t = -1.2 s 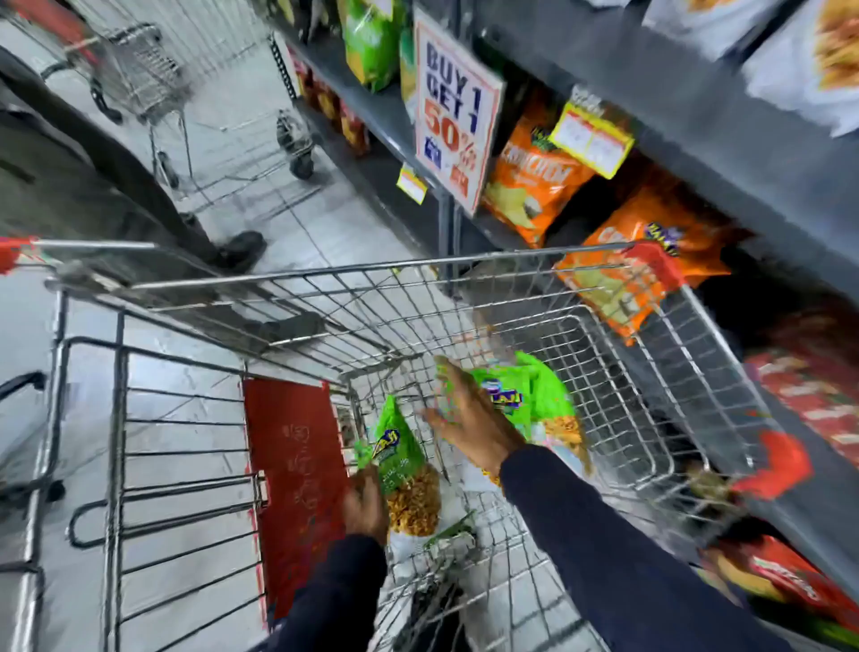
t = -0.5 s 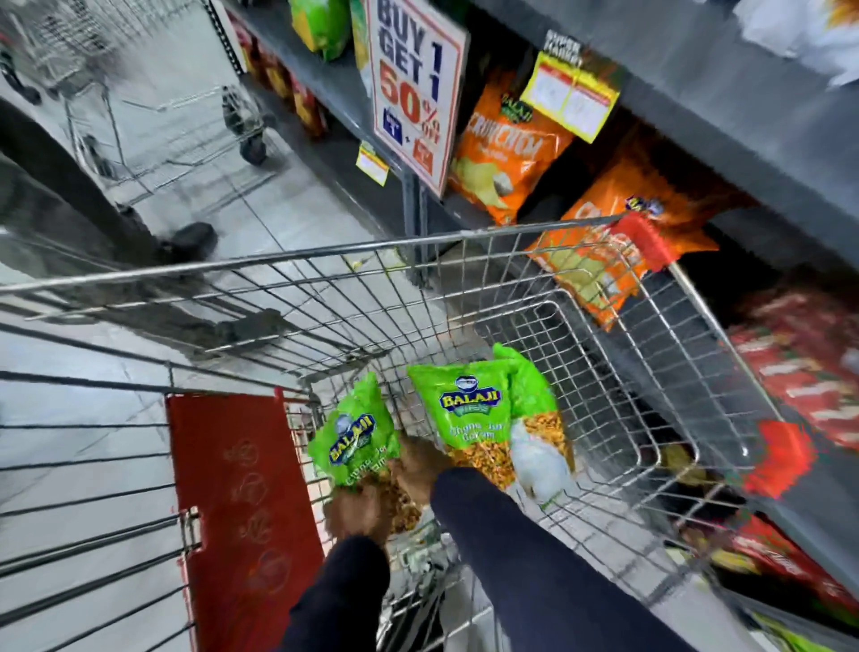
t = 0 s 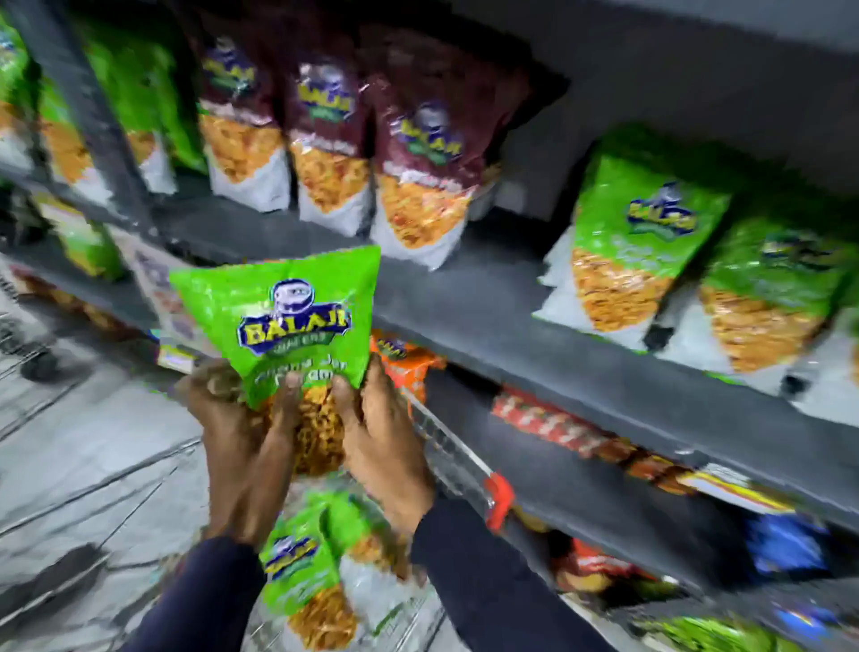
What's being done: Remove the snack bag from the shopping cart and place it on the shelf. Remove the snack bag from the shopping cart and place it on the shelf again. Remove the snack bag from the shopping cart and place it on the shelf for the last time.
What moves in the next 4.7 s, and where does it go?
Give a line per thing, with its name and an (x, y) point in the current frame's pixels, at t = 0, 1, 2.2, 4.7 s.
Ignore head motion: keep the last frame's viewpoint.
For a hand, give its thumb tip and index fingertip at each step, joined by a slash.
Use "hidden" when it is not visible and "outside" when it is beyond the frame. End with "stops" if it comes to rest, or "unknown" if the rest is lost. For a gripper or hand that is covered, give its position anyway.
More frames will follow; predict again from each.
green Balaji snack bag: (295, 356) (593, 288) hidden (572, 291)
green Balaji snack bag: (368, 555) (368, 555) (368, 555) (319, 545)
left hand: (287, 372)/(238, 364) (637, 351)/(570, 279) (252, 584)/(258, 564) (295, 526)/(289, 522)
right hand: (335, 376)/(340, 359) (627, 262)/(642, 209) (300, 570)/(316, 555) (348, 516)/(352, 505)

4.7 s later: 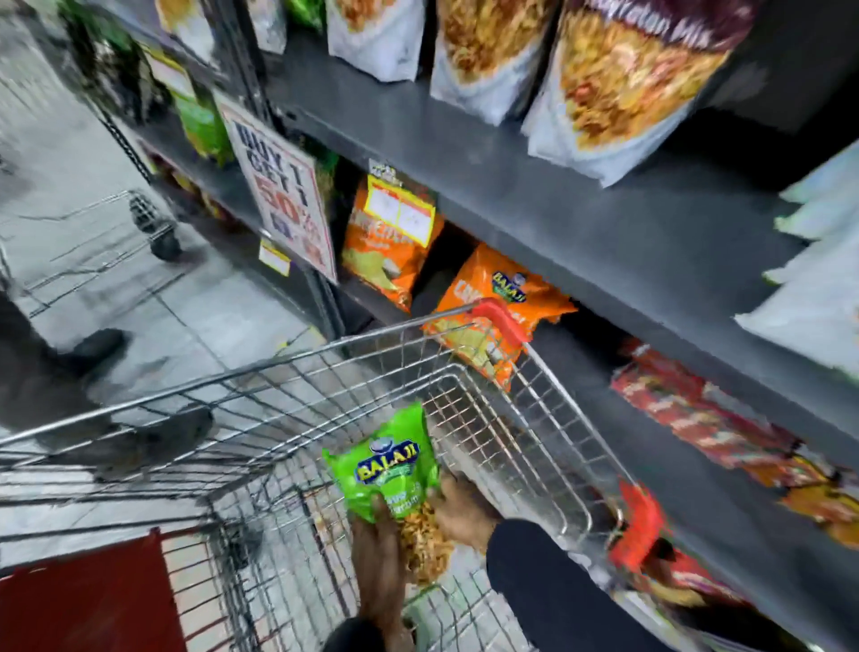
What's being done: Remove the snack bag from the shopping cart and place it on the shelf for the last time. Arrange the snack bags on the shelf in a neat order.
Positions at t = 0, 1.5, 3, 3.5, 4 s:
green Balaji snack bag: (819, 296) (819, 296) (819, 296) (819, 296) outside
green Balaji snack bag: (397, 495) outside outside stops
left hand: (379, 479)/(371, 467) outside outside outside outside
right hand: (436, 477)/(439, 462) outside outside outside outside

